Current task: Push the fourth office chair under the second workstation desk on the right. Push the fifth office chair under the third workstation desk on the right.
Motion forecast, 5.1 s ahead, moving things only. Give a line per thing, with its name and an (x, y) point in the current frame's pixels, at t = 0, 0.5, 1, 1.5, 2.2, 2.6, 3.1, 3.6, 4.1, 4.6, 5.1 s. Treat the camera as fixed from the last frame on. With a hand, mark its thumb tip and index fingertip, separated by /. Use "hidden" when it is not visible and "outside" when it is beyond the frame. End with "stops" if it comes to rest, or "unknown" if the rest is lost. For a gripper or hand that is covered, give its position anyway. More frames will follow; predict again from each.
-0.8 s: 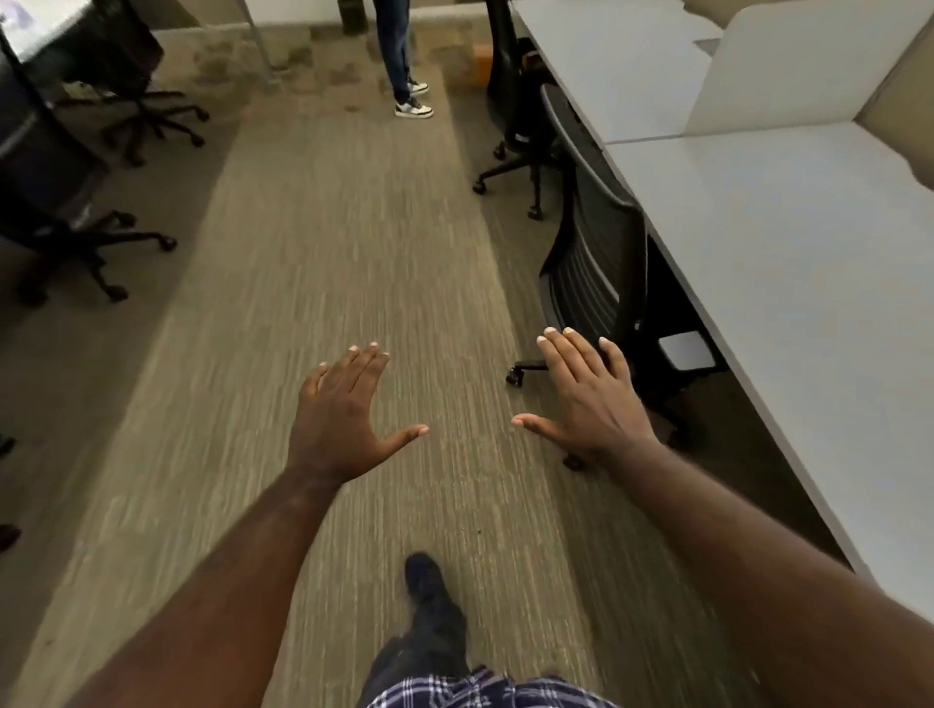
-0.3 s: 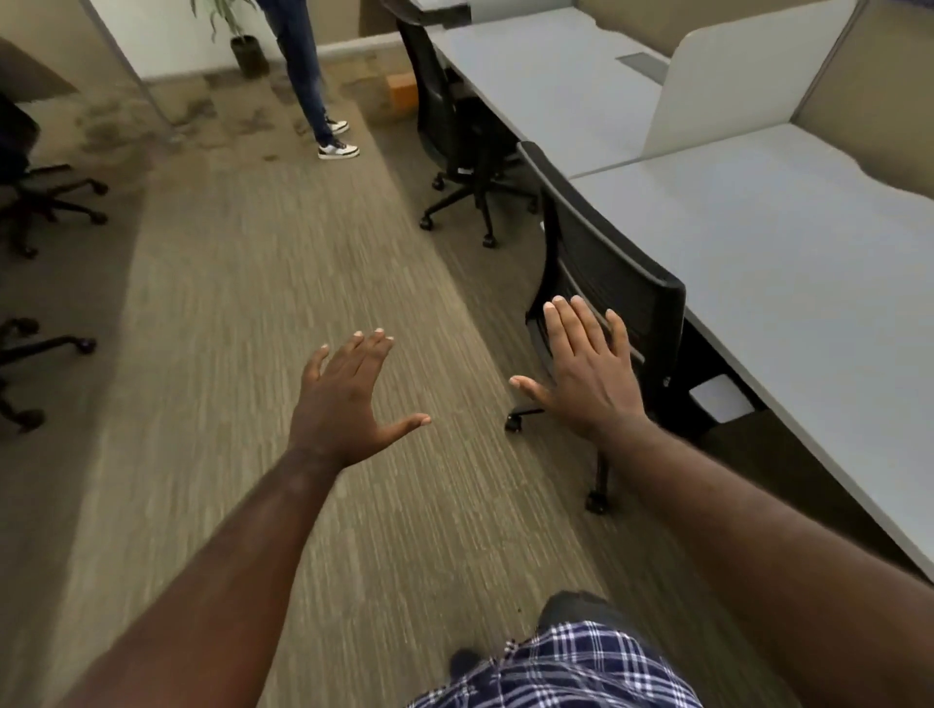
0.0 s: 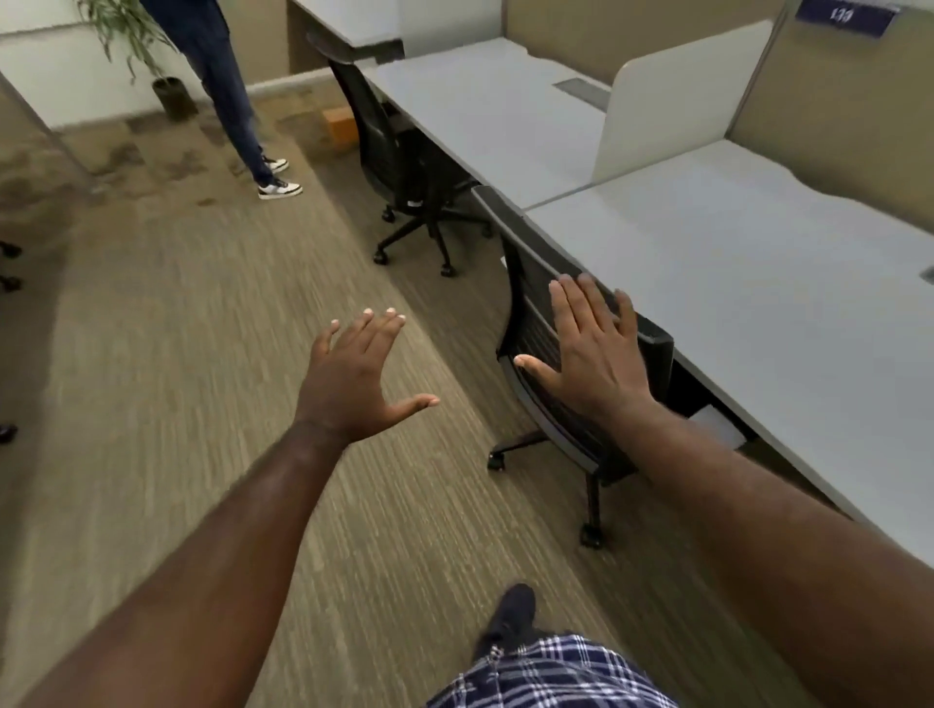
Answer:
black mesh-back office chair: (552, 328) (553, 341) (560, 361) (581, 377) (634, 401) (673, 414) (701, 430) (704, 431) (700, 402) (699, 441) (699, 441)
left hand: (438, 393)/(401, 316) (505, 289)/(492, 231) (519, 250)/(530, 232) (543, 263)/(551, 242) (621, 288)/(615, 266) (681, 300)/(664, 279) (726, 316)/(698, 291) (720, 319)/(704, 282) (629, 306)/(644, 242) (423, 250)/(425, 198) (338, 212)/(326, 173)
right hand: (522, 346)/(563, 282) (558, 295)/(614, 309) (558, 300)/(612, 327) (583, 313)/(640, 348) (676, 344)/(737, 382) (753, 366)/(813, 406) (811, 390)/(879, 425) (803, 388)/(870, 424) (690, 347)/(760, 312) (458, 267)/(496, 243) (372, 204)/(393, 189)

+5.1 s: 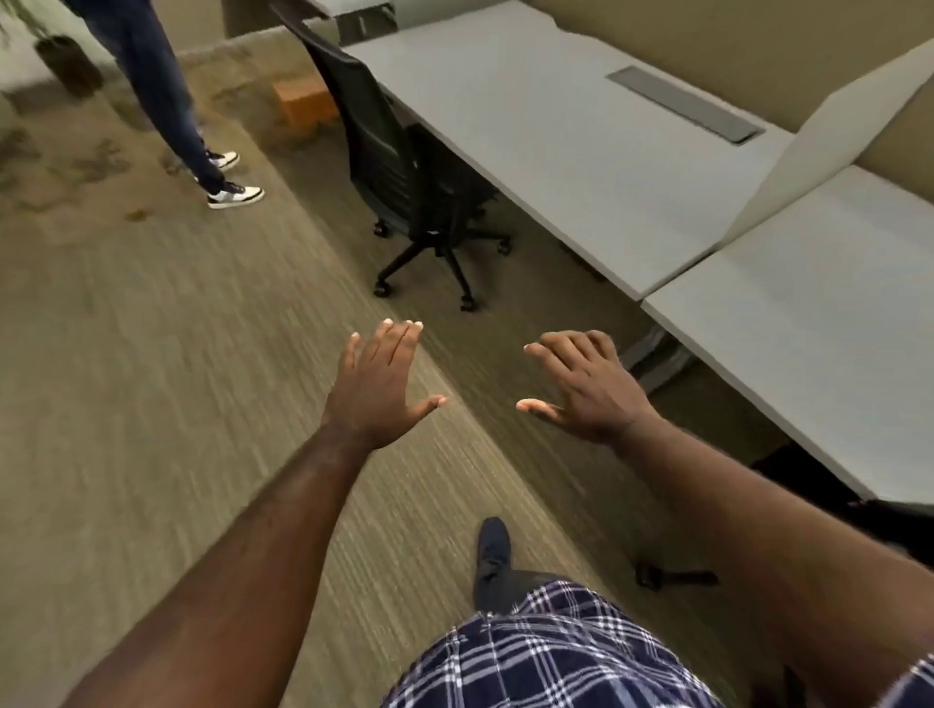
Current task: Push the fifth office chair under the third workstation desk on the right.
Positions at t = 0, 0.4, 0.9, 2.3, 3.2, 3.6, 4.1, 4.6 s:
black mesh-back office chair: (397, 163) (397, 163) (397, 163) (306, 42) (317, 46) (330, 54) (361, 69) (388, 78)
left hand: (443, 396)/(413, 323) (344, 300)/(302, 247) (228, 219)/(186, 177) (288, 24)/(300, 4) (302, 27)/(311, 29) (314, 34)/(327, 37) (348, 51)/(359, 52) (376, 59)/(380, 58)
right hand: (520, 399)/(532, 347) (413, 277)/(423, 247) (276, 195)/(290, 174) (303, 37)/(341, 46) (316, 46)/(354, 71) (329, 54)/(370, 81) (359, 66)/(401, 95) (394, 79)/(437, 107)

